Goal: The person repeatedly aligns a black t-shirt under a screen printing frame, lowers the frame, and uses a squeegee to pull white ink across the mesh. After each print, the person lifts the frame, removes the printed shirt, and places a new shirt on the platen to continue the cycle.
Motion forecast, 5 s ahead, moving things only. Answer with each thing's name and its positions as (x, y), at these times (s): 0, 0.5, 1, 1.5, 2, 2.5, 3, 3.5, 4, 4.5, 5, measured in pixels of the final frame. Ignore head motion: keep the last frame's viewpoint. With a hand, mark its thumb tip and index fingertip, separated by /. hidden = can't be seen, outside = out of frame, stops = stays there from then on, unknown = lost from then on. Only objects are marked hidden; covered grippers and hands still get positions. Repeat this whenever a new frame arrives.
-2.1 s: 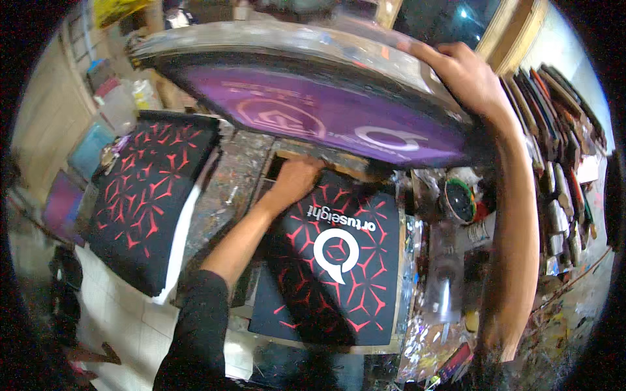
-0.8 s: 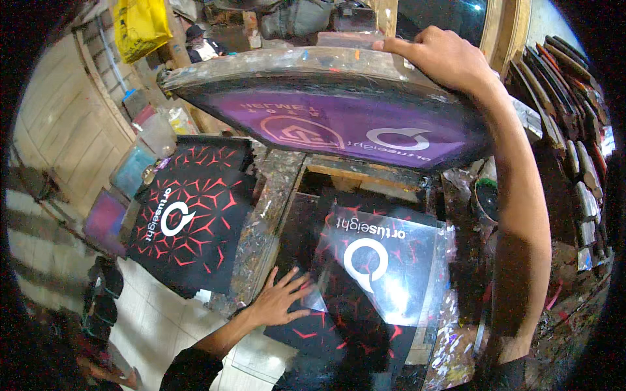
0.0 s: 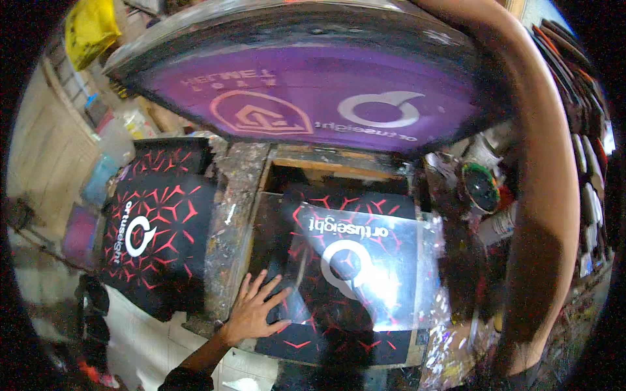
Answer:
screen printing frame with purple mesh: (308, 93) (325, 123) (309, 243) (298, 248) (302, 246) (305, 243) (296, 237) (294, 102) (287, 95) (290, 95) (295, 92)
wooden squeegee: (355, 14) (392, 49) (346, 301) (352, 202) (355, 201) (342, 303) (370, 206) (351, 10) (356, 6) (373, 9) outside
black fabric piece with red pattern: (342, 277) (308, 349) (308, 349) (308, 349) (308, 349) (308, 349) (308, 349) (322, 258) (102, 222) (119, 231) (119, 231)
black fabric piece with red pattern: (171, 159) (171, 159) (171, 159) (171, 159) (171, 159) (171, 159) (171, 159) (171, 159) (171, 159) (172, 195) (170, 211)
transparent film with logo: (357, 269) (394, 260) (456, 269) stops
left hand: (290, 322)/(289, 290) (343, 307)/(337, 278) (242, 316)/(238, 306) (241, 323)/(232, 314) (244, 320)/(241, 316) (239, 319)/(237, 313) (239, 249)/(217, 223) (256, 213)/(251, 206) (110, 256)/(110, 255) (184, 218)/(176, 209) (154, 208)/(151, 212)
right hand: outside (349, 48)/(407, 54) (344, 305)/(340, 291) (340, 209)/(351, 194) (335, 211)/(350, 197) (335, 297)/(340, 288) (324, 224)/(399, 203) (358, 3)/(413, 25) outside/(417, 20) (385, 0)/(412, 22) outside/(375, 3)

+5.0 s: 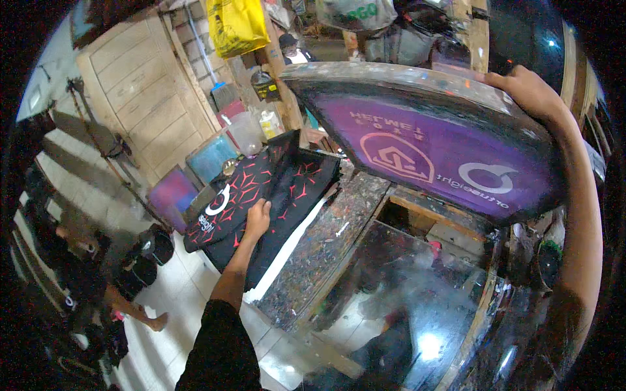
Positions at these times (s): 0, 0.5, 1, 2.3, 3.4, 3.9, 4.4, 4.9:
screen printing frame with purple mesh: (430, 147) (451, 150) (452, 164) (430, 148) (436, 157) (393, 274) (388, 274) (403, 279)
wooden squeegee: (474, 75) (494, 94) (496, 107) hidden (485, 104) (424, 317) (453, 229) (394, 347)
black fabric piece with red pattern: (282, 210) (287, 205) (387, 300) (409, 311) (364, 370) stops
transparent film with logo: (509, 347) (509, 347) (509, 347) (424, 304) (448, 310) (502, 351) stops
left hand: (272, 201)/(267, 204) (290, 224)/(290, 218) (453, 332)/(460, 306) (355, 325)/(362, 294) (413, 353)/(428, 331) (319, 310)/(316, 299) (315, 312)/(315, 301) (314, 312)/(314, 314)
right hand: (486, 82)/(494, 83) (474, 82)/(496, 84) (475, 93)/(499, 95) (490, 69)/(485, 74) (484, 100)/(500, 100) (405, 324)/(426, 310) (440, 240)/(452, 227) (381, 351)/(396, 339)

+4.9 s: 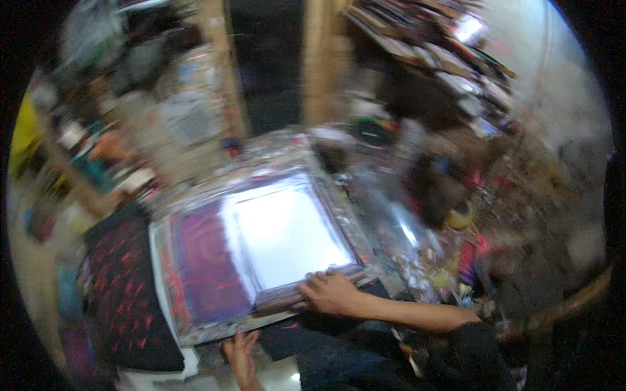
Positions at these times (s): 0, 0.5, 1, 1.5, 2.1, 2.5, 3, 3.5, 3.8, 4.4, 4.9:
screen printing frame with purple mesh: (259, 244) (257, 241) (263, 244) (255, 252) (258, 244) (259, 246) (261, 247) (248, 248) (245, 252) stops
wooden squeegee: (308, 290) (307, 295) (307, 295) (307, 295) (307, 295) (307, 295) (307, 295) (307, 268) (261, 175) (311, 260) (265, 186)
spray bottle with pink trigger: (442, 191) (442, 191) (446, 193) (429, 186) (428, 196) (440, 186) stops
right hand: (303, 302)/(303, 285) (457, 243)/(468, 236) (452, 174)/(466, 154) (365, 214)/(371, 194) (375, 213)/(359, 186) (442, 153)/(446, 139) (472, 246)/(486, 244) (301, 277)/(300, 264) (253, 190)/(257, 174) (306, 265)/(302, 258) (254, 198)/(257, 183)

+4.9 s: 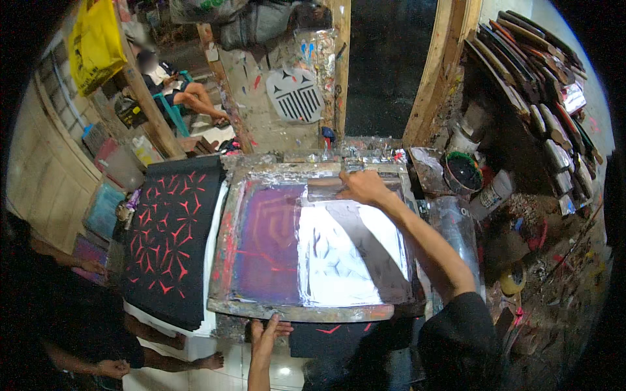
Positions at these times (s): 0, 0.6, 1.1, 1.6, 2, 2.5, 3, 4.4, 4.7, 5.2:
screen printing frame with purple mesh: (311, 242) (313, 246) (317, 245) (319, 247) (315, 246) (325, 242) (346, 142) (316, 121) (311, 110) (327, 118)
wooden squeegee: (354, 188) (353, 187) (361, 199) (359, 262) (363, 221) (367, 288) (376, 95) hidden hidden (350, 46)
black fabric piece with red pattern: (342, 337) (342, 337) (342, 337) (342, 337) (342, 337) (342, 337) (352, 263) (134, 257) (134, 257) hidden
black fabric piece with red pattern: (171, 239) (171, 239) (171, 239) (171, 239) (171, 239) (171, 239) (171, 239) (354, 275) (351, 267) (357, 264)
transparent film with logo: (455, 235) (455, 235) (455, 235) (455, 235) (455, 235) (455, 235) (455, 235) (366, 257) (365, 254) (381, 254)
left hand: (275, 314)/(272, 312) (275, 316)/(273, 320) (273, 317)/(270, 319) (272, 317)/(271, 322) (273, 319)/(271, 325) (264, 310)/(263, 313) (301, 195)/(298, 180) (317, 307)/(311, 278) (319, 306)/(314, 277) (359, 289)/(355, 270)
right hand: (340, 196)/(348, 183) (339, 202)/(347, 189) (349, 207)/(353, 195) (353, 256)/(355, 246) (350, 225)/(355, 210) (352, 295)/(370, 280) (359, 107)/(400, 102) (356, 25)/(370, 44) (358, 18)/(353, 24) (362, 52)/(375, 49)

